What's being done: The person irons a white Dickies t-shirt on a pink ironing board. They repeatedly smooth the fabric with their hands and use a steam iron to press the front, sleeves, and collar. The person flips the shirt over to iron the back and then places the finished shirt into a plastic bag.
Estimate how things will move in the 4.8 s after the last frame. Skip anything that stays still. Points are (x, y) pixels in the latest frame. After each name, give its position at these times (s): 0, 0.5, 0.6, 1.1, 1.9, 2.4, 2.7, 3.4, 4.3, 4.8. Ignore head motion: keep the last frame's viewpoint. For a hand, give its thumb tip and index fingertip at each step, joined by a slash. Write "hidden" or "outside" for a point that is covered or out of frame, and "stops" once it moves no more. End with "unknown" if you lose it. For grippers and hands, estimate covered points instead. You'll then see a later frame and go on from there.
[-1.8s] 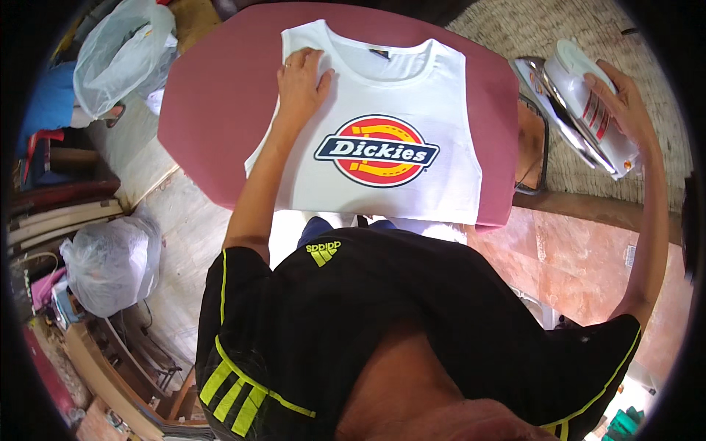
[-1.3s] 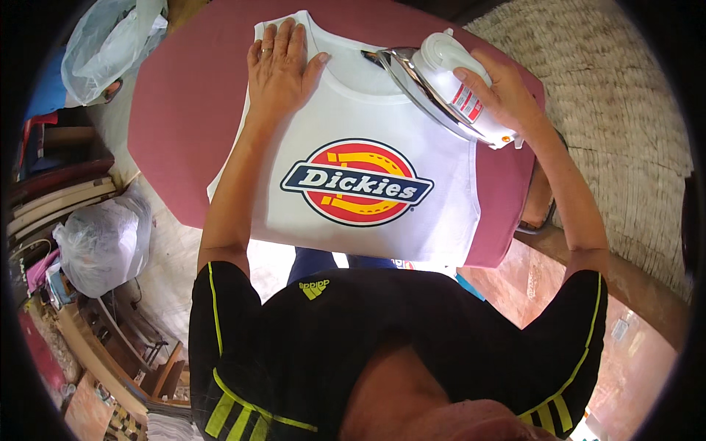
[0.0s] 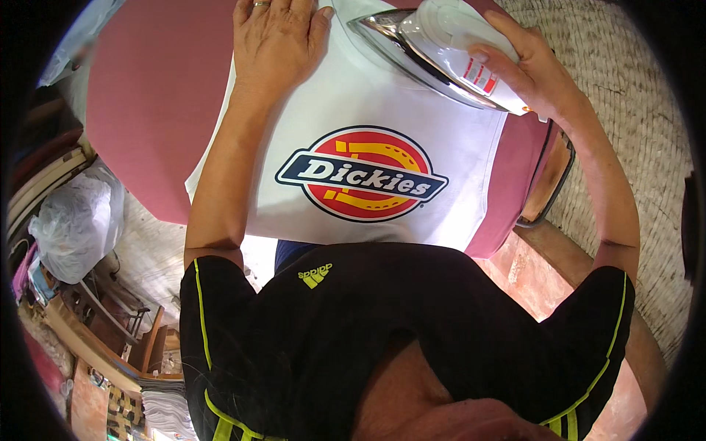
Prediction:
white steam iron: (447, 55) (478, 86) (486, 113) (498, 133) (505, 113) (481, 89) (482, 140) (446, 223) (445, 58) (391, 48)
left hand: (320, 12)/outside (322, 10)/outside (322, 11)/outside (326, 11)/outside (329, 11)/outside (335, 12)/outside (331, 5)/outside outside outside outside
right hand: (474, 56)/(473, 39) (506, 95)/(509, 69) (515, 131)/(517, 109) (530, 142)/(531, 127) (551, 99)/(555, 100) (515, 44)/(512, 40) (517, 126)/(530, 111) (471, 252)/(477, 247) (454, 40)/(458, 30) (390, 24)/(410, 14)

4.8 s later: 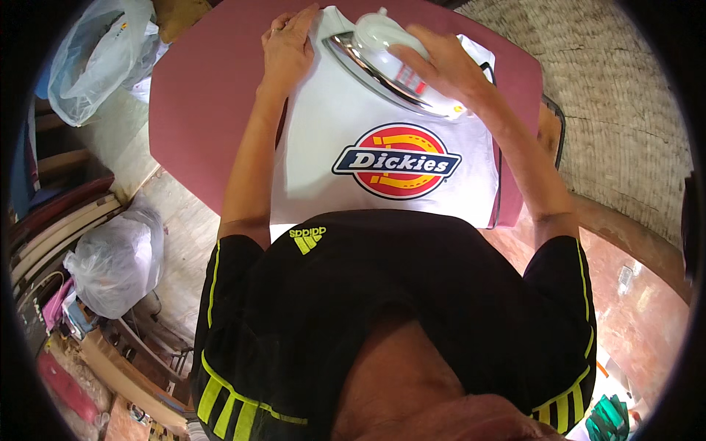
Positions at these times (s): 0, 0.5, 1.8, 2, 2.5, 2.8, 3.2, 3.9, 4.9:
white steam iron: (394, 68) (360, 43) (540, 143) (553, 176) stops
white Dickies tank top: (395, 160) (395, 160) (374, 151) (376, 147) (394, 142) (396, 243) (396, 315) (437, 250) (396, 221)
left hand: (304, 33)/(309, 8) (270, 36)/(266, 15) (251, 181)/(227, 181) (256, 194)/(240, 199) (271, 203)/(264, 199) (250, 257)/(251, 235) (373, 262)/(378, 255) (421, 202)/(419, 195) (390, 223)/(385, 211)
right hand: (392, 50)/(401, 40) outside (563, 131)/(563, 131) (533, 171)/(541, 167) (497, 201)/(499, 202) (491, 293)/(496, 291) (451, 358)/(454, 353) (436, 313)/(437, 311) (370, 266)/(375, 260)

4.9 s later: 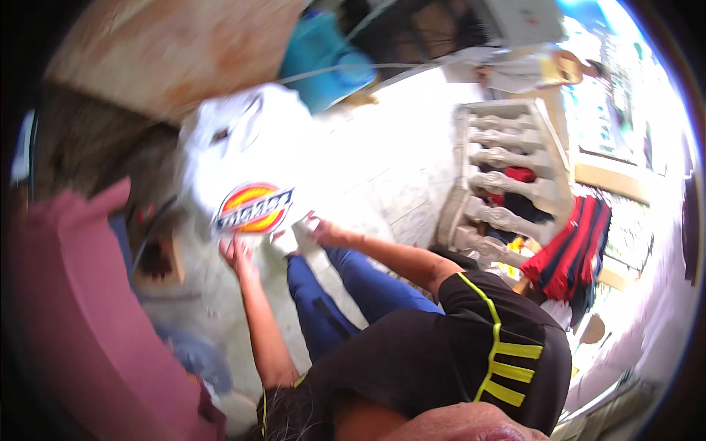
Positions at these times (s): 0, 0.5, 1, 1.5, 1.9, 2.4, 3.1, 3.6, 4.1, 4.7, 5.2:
white Dickies tank top: hidden hidden hidden (193, 413) (193, 413) (185, 396) outside outside (111, 438) (119, 425) (124, 418)

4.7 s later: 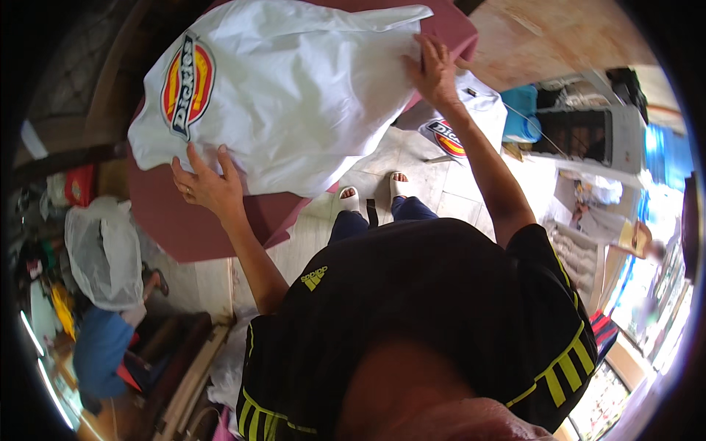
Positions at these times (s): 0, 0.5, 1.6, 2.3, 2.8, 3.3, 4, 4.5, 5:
white Dickies tank top: (281, 99) (270, 113) (263, 107) (279, 366) (365, 379) outside (385, 407) (214, 390) (187, 209)
left hand: (226, 148)/(193, 147) (125, 166)/(117, 161) (265, 184)/(264, 175) outside (319, 428)/(314, 423) outside (347, 439)/(353, 440) outside (299, 438)/outside
right hand: (402, 60)/(413, 35) (374, 5)/outside outside unknown

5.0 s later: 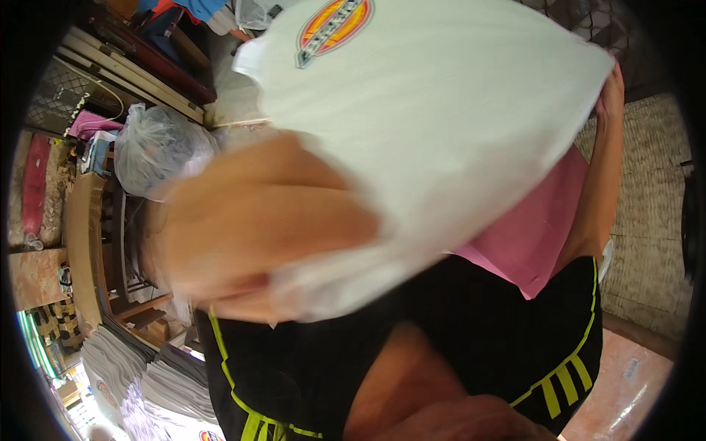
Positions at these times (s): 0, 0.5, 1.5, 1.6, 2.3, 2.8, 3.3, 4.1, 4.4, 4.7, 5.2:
white steam iron: (607, 258) (607, 258) (607, 258) (607, 258) (607, 258) (607, 258) (607, 258) (607, 258) (607, 258) (607, 258) (584, 277)
white Dickies tank top: (414, 99) (422, 146) (452, 170) (450, 172) (482, 148) (484, 137) (484, 144) (479, 156) stops
left hand: (340, 246)/(335, 194) (465, 248)/(491, 224) (531, 290)/(549, 261) (519, 252)/(532, 226) (433, 170)/(427, 149) (365, 75)/(351, 63) (354, 65)/(347, 57) (433, 47)/(436, 43) (454, 58)/(455, 42) (496, 239)/(520, 223) (511, 296)/(538, 281)
right hand: (600, 56)/(597, 45) (563, 103)/(555, 105) (580, 149)/(593, 139) (555, 175)/(562, 160) (546, 198)/(557, 182) (535, 205)/(551, 193) (538, 207)/(553, 196) (543, 193)/(559, 182) (558, 193)/(578, 192) (518, 235)/(538, 220) (598, 275)/(604, 275)

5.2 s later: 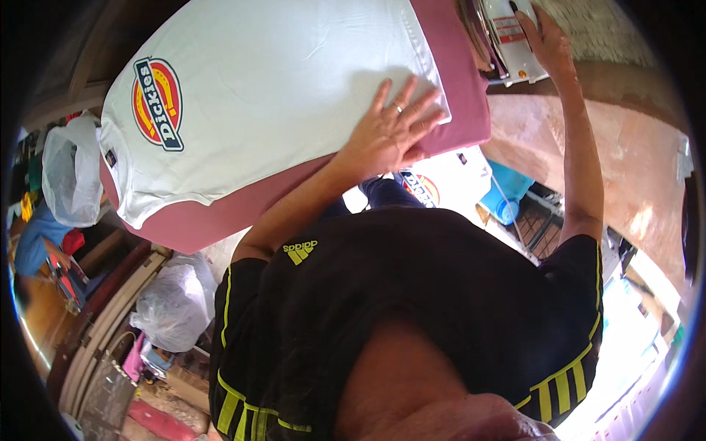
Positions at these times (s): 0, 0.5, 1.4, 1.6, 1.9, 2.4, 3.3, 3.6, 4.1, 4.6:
white steam iron: (507, 35) (490, 51) (247, 85) (295, 18) outside (389, 46) (387, 94) (309, 126) (256, 154) (243, 190)
left hand: (430, 157)/(444, 109) (306, 114)/(269, 84) (242, 168)/(207, 154) (242, 169)/(205, 156) (237, 171)/(200, 158) (229, 170)/(194, 157) (216, 164)/(189, 154) (208, 170)/(184, 163) (207, 173)/(186, 166) (176, 187)/(170, 182)
right hand: (524, 18)/(532, 9) (499, 23)/(499, 21) (248, 66)/(260, 35) (290, 7)/outside outside (397, 34)/(391, 4) (386, 77)/(388, 46) (282, 117)/(288, 82) (224, 149)/(243, 115) (221, 177)/(241, 149)

